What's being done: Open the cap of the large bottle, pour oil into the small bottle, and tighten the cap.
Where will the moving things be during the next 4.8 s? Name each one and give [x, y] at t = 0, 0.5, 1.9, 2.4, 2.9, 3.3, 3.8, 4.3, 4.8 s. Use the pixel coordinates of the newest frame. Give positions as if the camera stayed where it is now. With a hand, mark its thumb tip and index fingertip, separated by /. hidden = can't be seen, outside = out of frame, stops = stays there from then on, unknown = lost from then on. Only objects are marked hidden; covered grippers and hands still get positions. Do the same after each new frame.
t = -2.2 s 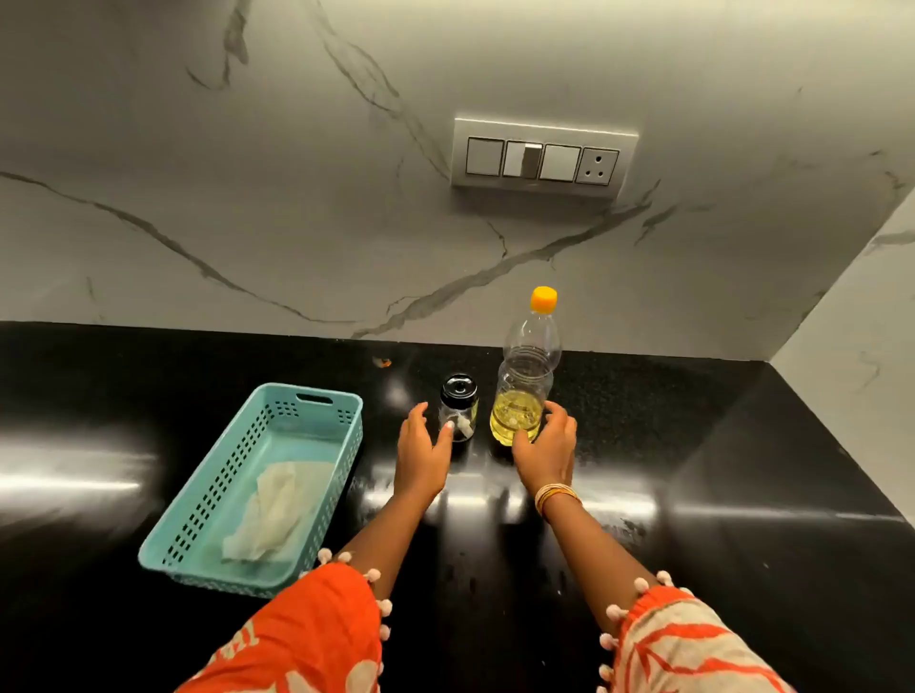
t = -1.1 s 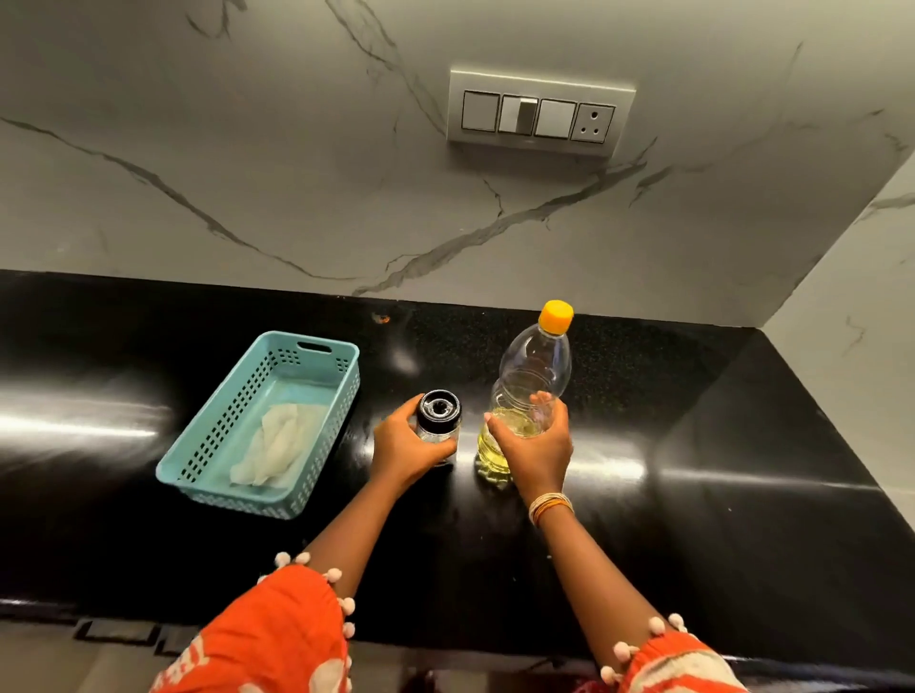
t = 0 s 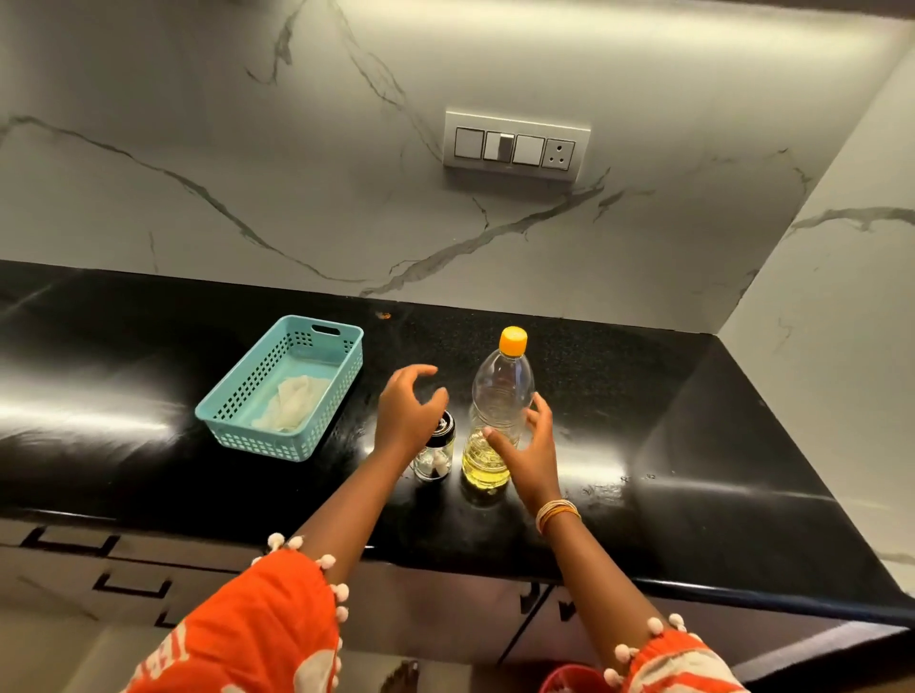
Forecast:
yellow bottle cap: [513, 340] [510, 340] [514, 336] [514, 335] [515, 335] [516, 335] [524, 324] [561, 448] [569, 478]
left hand: [442, 391]/[435, 370] [533, 377]/[517, 350] [536, 375]/[513, 344] [533, 378]/[512, 344] [532, 377]/[512, 346] [532, 377]/[511, 344] [534, 376]/[512, 350] stops
right hand: [480, 431]/[530, 396] [511, 341]/[528, 339] [499, 338]/[521, 302] [499, 343]/[525, 307] [504, 344]/[523, 305] [501, 342]/[520, 309] [520, 328]/[524, 309] [566, 436]/[561, 450] [566, 464]/[568, 481]

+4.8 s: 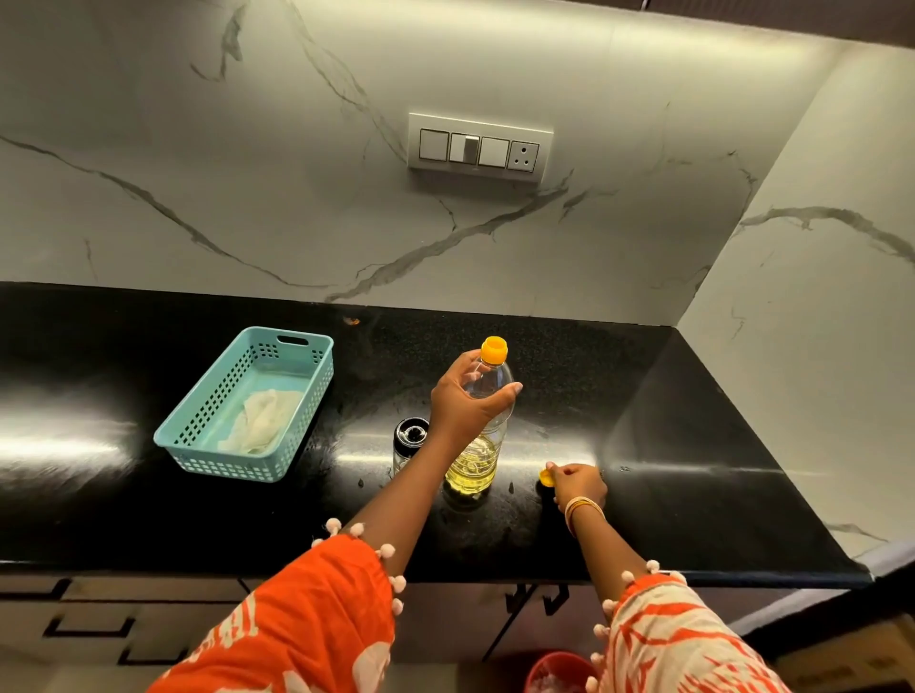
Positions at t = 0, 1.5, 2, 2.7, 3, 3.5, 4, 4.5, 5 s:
large clear plastic oil bottle: [480, 420] [545, 416] stops
black bottle lid: [412, 432] [413, 433] [408, 433] [427, 414] [435, 416] [399, 468] [362, 485] [351, 474] [348, 472]
left hand: [516, 386]/[495, 361] [413, 455]/[395, 429] [432, 452]/[415, 424] [436, 457]/[402, 413] [406, 448]/[386, 407] [387, 473]/[389, 481] [348, 487]/[346, 495] [339, 479]/[339, 486] [386, 472]/[385, 472]
right hand: [545, 463]/[547, 479] [477, 488]/[481, 476] [420, 427]/[413, 422] [435, 414]/[433, 411] [444, 423]/[438, 419] [400, 480]/[389, 484] [385, 503]/[380, 491] [388, 500]/[380, 487] [434, 496]/[419, 489]

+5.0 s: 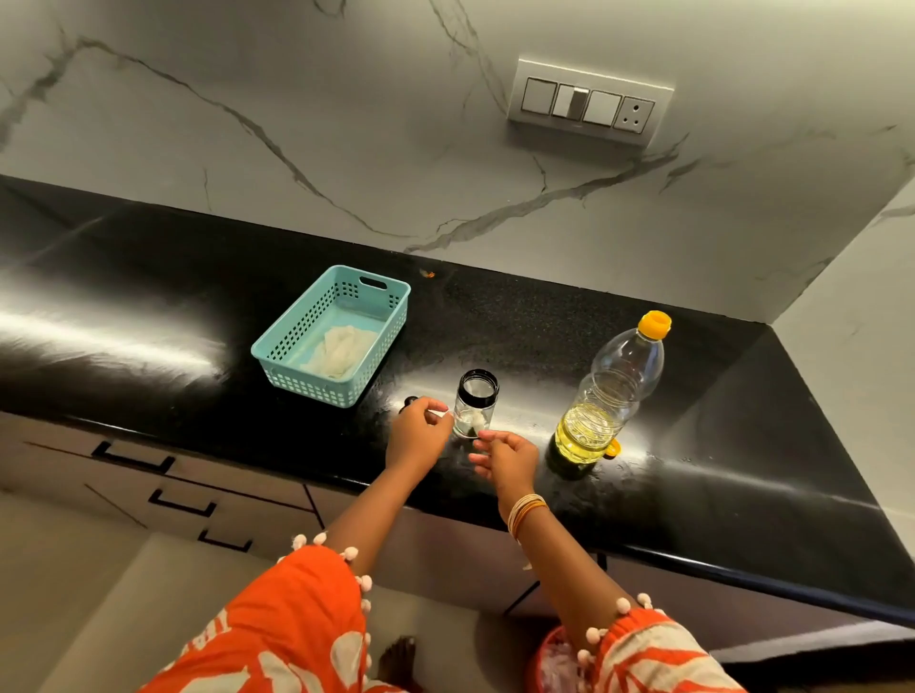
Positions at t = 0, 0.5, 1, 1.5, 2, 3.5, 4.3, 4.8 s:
large clear plastic oil bottle: [613, 390] [613, 390] [614, 391] [594, 386] [561, 362] [551, 290] [546, 286] [550, 280]
left hand: [449, 416]/[448, 416] [481, 412]/[450, 385] [508, 401]/[464, 357] [507, 400]/[478, 359] [499, 401]/[482, 372] stops
right hand: [491, 448]/[478, 438] [584, 407]/[624, 416] [580, 377]/[663, 369] [566, 373]/[613, 356] [544, 382]/[547, 332] [539, 326]/[499, 308] [535, 326]/[496, 312] [537, 320]/[498, 305]

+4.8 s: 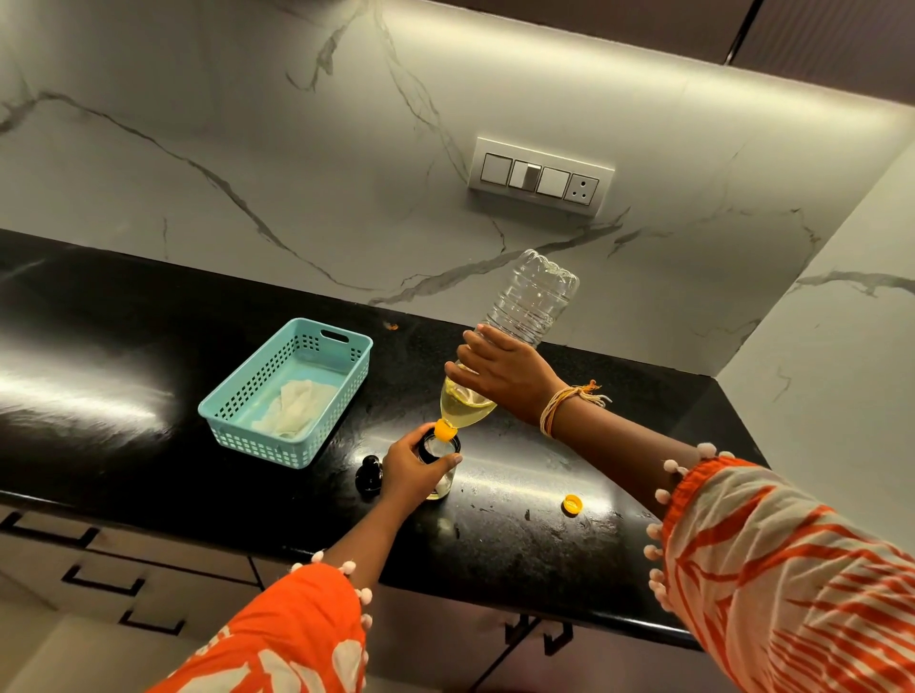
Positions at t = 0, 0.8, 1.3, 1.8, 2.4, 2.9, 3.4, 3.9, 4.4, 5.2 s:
large clear plastic oil bottle: [508, 339] [508, 340] [517, 353] [534, 388] [536, 447] [534, 445] [515, 429] stops
yellow bottle cap: [572, 504] [572, 504] [572, 504] [572, 504] [572, 504] [572, 504] [572, 504] [572, 504] [554, 497] [566, 353]
left hand: [458, 460]/[442, 431] [458, 459]/[438, 429] [459, 461]/[445, 431] [459, 462]/[442, 431] [459, 461]/[442, 428] [460, 463]/[439, 432] [460, 461]/[439, 431] [483, 422]/[452, 390] [551, 384]/[541, 366] [538, 379]/[543, 368]
right hand: [495, 378]/[457, 363] [496, 379]/[458, 360] [500, 385]/[466, 367] [520, 408]/[490, 381] [524, 467]/[510, 418] [503, 453]/[524, 404] [490, 432]/[528, 399] [531, 461]/[546, 439] [545, 503]/[540, 491] [535, 358]/[547, 349]

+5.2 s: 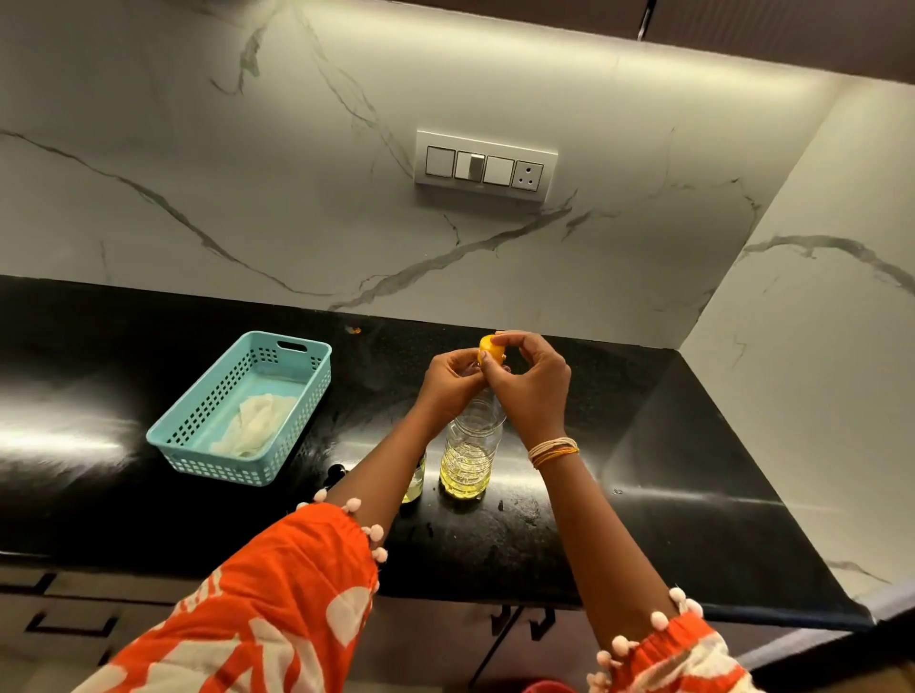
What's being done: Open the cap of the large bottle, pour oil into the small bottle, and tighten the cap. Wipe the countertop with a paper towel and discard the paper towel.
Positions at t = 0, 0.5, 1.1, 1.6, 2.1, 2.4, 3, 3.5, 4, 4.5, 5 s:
small glass bottle: [412, 483] [412, 483] [412, 483] [412, 483] [412, 483] [412, 483] [412, 483] [412, 483] [412, 483] [392, 477] [391, 474]
black bottle lid: [336, 474] [336, 474] [336, 474] [336, 474] [338, 480] [340, 484] [338, 481] [342, 442] [378, 436] [400, 444] [401, 445]
left hand: [492, 371]/[497, 359] [494, 370]/[498, 357] [495, 366]/[501, 353] [496, 395]/[482, 350] [391, 438]/[383, 426] [337, 474]/[331, 449] [355, 499]/[328, 497] [344, 441]/[338, 457] [375, 429]/[376, 456] [394, 470]/[388, 438] [400, 473]/[399, 438]
right hand: [484, 351]/[496, 339] [484, 348]/[498, 328] [484, 345]/[498, 336] [473, 367]/[497, 336] [459, 431]/[455, 417] [416, 474]/[407, 464] [353, 495]/[348, 488] [331, 458]/[351, 423] [361, 449]/[379, 416] [387, 450]/[406, 418] [392, 450]/[410, 422]

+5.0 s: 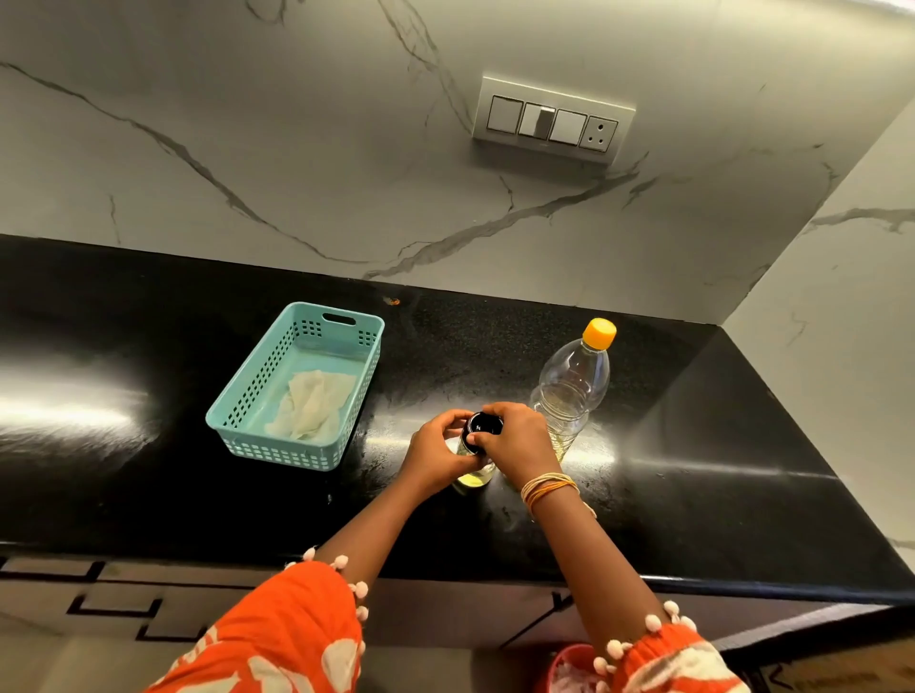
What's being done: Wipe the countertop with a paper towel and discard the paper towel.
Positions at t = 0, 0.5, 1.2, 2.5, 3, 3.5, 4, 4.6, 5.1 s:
large clear plastic oil bottle: [569, 393] [569, 393] [562, 400] [527, 286] stops
yellow bottle cap: [599, 333] [599, 333] [596, 333] [544, 224] [552, 225] stops
small glass bottle: [473, 459] [478, 457] [479, 454] [475, 325] stops
black bottle lid: [482, 429] [485, 430] [485, 429] [480, 301] stops
white paper towel: [312, 406] [312, 406] [312, 406] [312, 406] [312, 406] [312, 406] [312, 406] [301, 405] [339, 371]
left hand: [488, 460]/[477, 421] [494, 471]/[475, 425] [496, 474]/[480, 428] [490, 330]/[476, 309] [490, 345]/[445, 323] [445, 365]/[437, 343] [288, 384]/[287, 358] [263, 396]/[235, 361] [320, 398]/[301, 360]
right hand: [473, 434]/[487, 404] [522, 439]/[538, 436] [513, 450]/[560, 426] [501, 324]/[527, 309] [502, 349]/[543, 335] [484, 397]/[490, 375] [341, 380]/[337, 364] [311, 390]/[309, 386] [357, 346]/[357, 333]

